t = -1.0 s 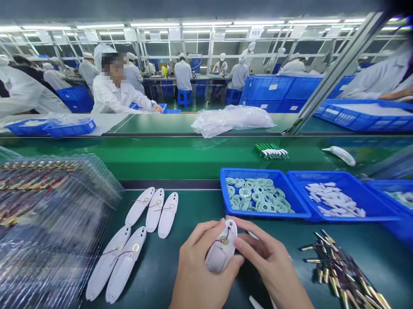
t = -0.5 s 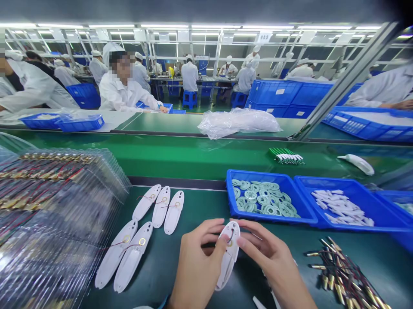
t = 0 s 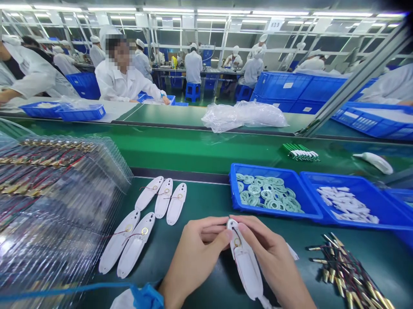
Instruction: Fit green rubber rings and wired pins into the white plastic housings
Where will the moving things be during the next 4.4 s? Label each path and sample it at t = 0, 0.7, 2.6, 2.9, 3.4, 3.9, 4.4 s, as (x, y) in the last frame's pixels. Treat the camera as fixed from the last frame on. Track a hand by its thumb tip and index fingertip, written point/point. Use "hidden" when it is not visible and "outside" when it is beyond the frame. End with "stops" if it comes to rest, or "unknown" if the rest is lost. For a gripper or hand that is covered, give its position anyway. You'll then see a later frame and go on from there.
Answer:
white housing with green ring and nozzle: (245, 260) (240, 254) (247, 251) (251, 246) (251, 248) (254, 249) (255, 248)
left hand: (236, 231)/(236, 219) (237, 225)/(238, 216) (237, 236)/(241, 226) (240, 237)/(238, 225) (238, 239)/(237, 227) (239, 237)/(237, 223) (240, 237)/(237, 222)
right hand: (236, 223)/(227, 219) (237, 231)/(228, 209) unknown

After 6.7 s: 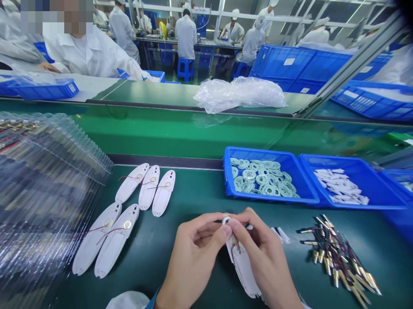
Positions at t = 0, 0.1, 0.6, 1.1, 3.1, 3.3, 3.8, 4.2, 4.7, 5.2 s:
white housing with green ring and nozzle: (241, 257) (245, 258) (241, 238) (264, 247) (382, 122) stops
green rubber ring: hidden hidden hidden hidden (243, 169) (229, 206) (211, 209) (219, 209) (218, 218) (221, 225)
small white plastic nozzle: hidden hidden hidden hidden (339, 179) (295, 183) (225, 208) (233, 207) (230, 218) (228, 225)
left hand: (235, 223)/(238, 218) (235, 221)/(235, 217) (216, 218)/(223, 216) (217, 231)/(221, 226) (254, 170)/(252, 171) (243, 207)/(232, 195) (220, 212)/(218, 197) (222, 213)/(222, 203) (228, 231)/(219, 204) (228, 235)/(224, 209)
right hand: (230, 218)/(224, 224) (234, 217)/(228, 216) (222, 241)/(220, 216) (227, 243)/(213, 230) (338, 167)/(329, 177) (297, 182)/(284, 177) (224, 210)/(219, 205) (232, 211)/(228, 207) (230, 222)/(226, 221) (232, 226)/(225, 228)

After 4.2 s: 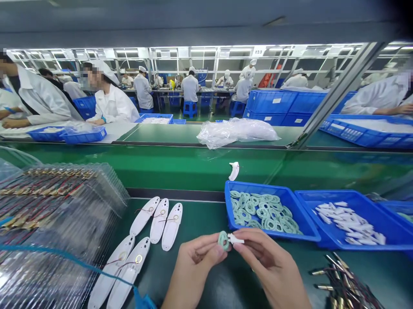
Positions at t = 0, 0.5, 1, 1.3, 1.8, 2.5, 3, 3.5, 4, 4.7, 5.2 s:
green rubber ring: (223, 241) (223, 250) (226, 258) (225, 256) (228, 249) (226, 257) (228, 261) (218, 245) (209, 237) (218, 242) (222, 246)
small white plastic nozzle: (236, 239) (233, 251) (231, 257) (230, 255) (230, 252) (226, 261) (228, 261) (211, 237) hidden hidden (215, 243)
brass pin with wires: hidden hidden hidden hidden hidden hidden hidden hidden (219, 241) (222, 245) (226, 246)
left hand: (225, 244)/(226, 236) (231, 262)/(223, 237) (232, 267)/(228, 242) (233, 267)/(227, 242) (232, 257)/(231, 234) (237, 267)/(230, 256) (237, 273)/(234, 257) (217, 238)/(218, 238) (209, 229)/(212, 231) (217, 234)/(220, 235) (220, 239)/(223, 238)
right hand: (235, 244)/(231, 240) (234, 254)/(229, 253) (235, 259)/(229, 260) (234, 259)/(227, 265) (236, 257)/(228, 245) outside outside unknown

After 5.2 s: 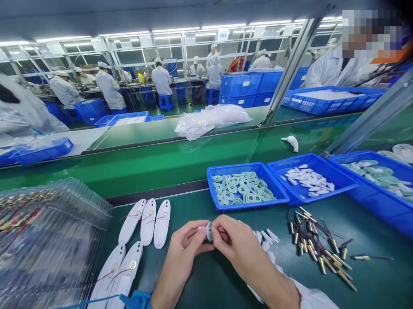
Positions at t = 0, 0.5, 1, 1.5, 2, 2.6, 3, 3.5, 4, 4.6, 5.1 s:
white oval plastic housing: (162, 223) (162, 223) (162, 223) (162, 223) (162, 223) (162, 223) (162, 223) (162, 217) (176, 219) (198, 244) (202, 247)
green rubber ring: (210, 231) (210, 232) (200, 223) (207, 232) (210, 234) (208, 228) (213, 232) (225, 225) (238, 230) stops
small white plastic nozzle: (203, 230) (203, 230) hidden hidden hidden (208, 234) (219, 233) (232, 232) hidden hidden hidden
brass pin with wires: (213, 230) (216, 230) (216, 221) (215, 222) (214, 223) (208, 216) (211, 222) (217, 214) (218, 226) (219, 228) hidden
left hand: (206, 225)/(210, 223) (208, 229)/(207, 222) (198, 221)/(200, 217) (205, 225)/(210, 222) (215, 240)/(215, 220) (207, 230)/(210, 220) (209, 236)/(214, 229) (169, 220)/(170, 199) (179, 218)/(183, 207) (202, 237)/(201, 221) (207, 239)/(207, 223)
right hand: (214, 229)/(215, 240) (225, 233)/(217, 230) (225, 223)/(218, 227) (212, 230)/(207, 234) (209, 228)/(209, 230) (215, 226)/(206, 223) (209, 234)/(203, 217) (228, 218)/(215, 215) (223, 221)/(222, 235) (219, 224)/(219, 236) (218, 225)/(221, 238)

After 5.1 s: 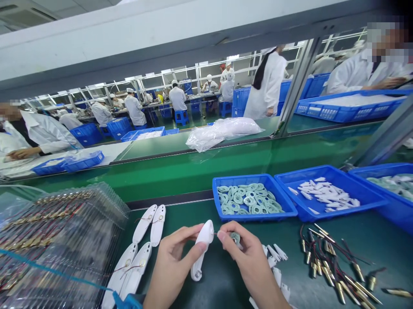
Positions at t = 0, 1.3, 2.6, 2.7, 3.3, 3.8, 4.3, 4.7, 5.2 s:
white oval plastic housing: (202, 248) (200, 244) (205, 255) (203, 254) (208, 261) (218, 271) (212, 263) (213, 266) (216, 266)
green rubber ring: (235, 239) (213, 236) (214, 243) (212, 242) hidden hidden hidden hidden hidden
brass pin with wires: hidden (197, 231) (196, 239) (194, 240) hidden hidden hidden hidden hidden
left hand: (205, 241)/(206, 226) (207, 254)/(210, 238) (205, 256)/(208, 244) (206, 250)/(210, 240) (206, 240)/(208, 226) (215, 246)/(218, 237) (202, 237)/(206, 233) (201, 238)/(211, 240) (204, 238)/(215, 244)
right hand: (217, 229)/(220, 242) (214, 239)/(211, 232) (213, 243)/(209, 247) (211, 243)/(204, 239) (212, 234)/(206, 227) (213, 237)/(207, 240) (208, 239)/(204, 256) (208, 243)/(213, 273) (208, 241)/(211, 271)

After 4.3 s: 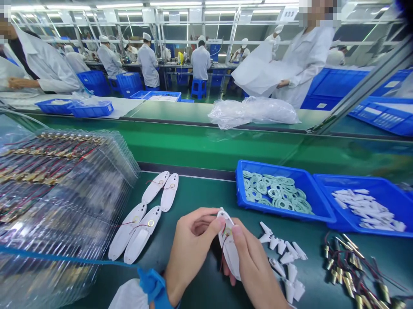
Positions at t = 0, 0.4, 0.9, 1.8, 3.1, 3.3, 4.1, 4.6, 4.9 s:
white oval plastic housing: (229, 245) (228, 247) (232, 248) (240, 238) (246, 252) (247, 263) (233, 237) (235, 240) (238, 247)
green rubber ring: hidden hidden hidden (226, 227) (237, 243) (238, 258) stops
small white plastic nozzle: hidden hidden hidden (218, 228) (230, 249) (230, 270) (237, 267) (239, 272) (243, 272)
left hand: (223, 217)/(225, 213) (219, 217)/(229, 221) (224, 218)/(235, 226) (231, 232)/(227, 222) (232, 236)/(239, 231) (235, 252)/(241, 248) (227, 253)/(244, 255) (229, 254)/(247, 266) (228, 251)/(242, 255)
right hand: (230, 221)/(216, 233) (226, 223)/(225, 252) (226, 222)/(222, 249) (241, 230)/(230, 217) (245, 232)/(232, 216) (242, 234)/(225, 218) (243, 251)/(229, 243) (245, 251)/(231, 252) (243, 249)/(231, 241)

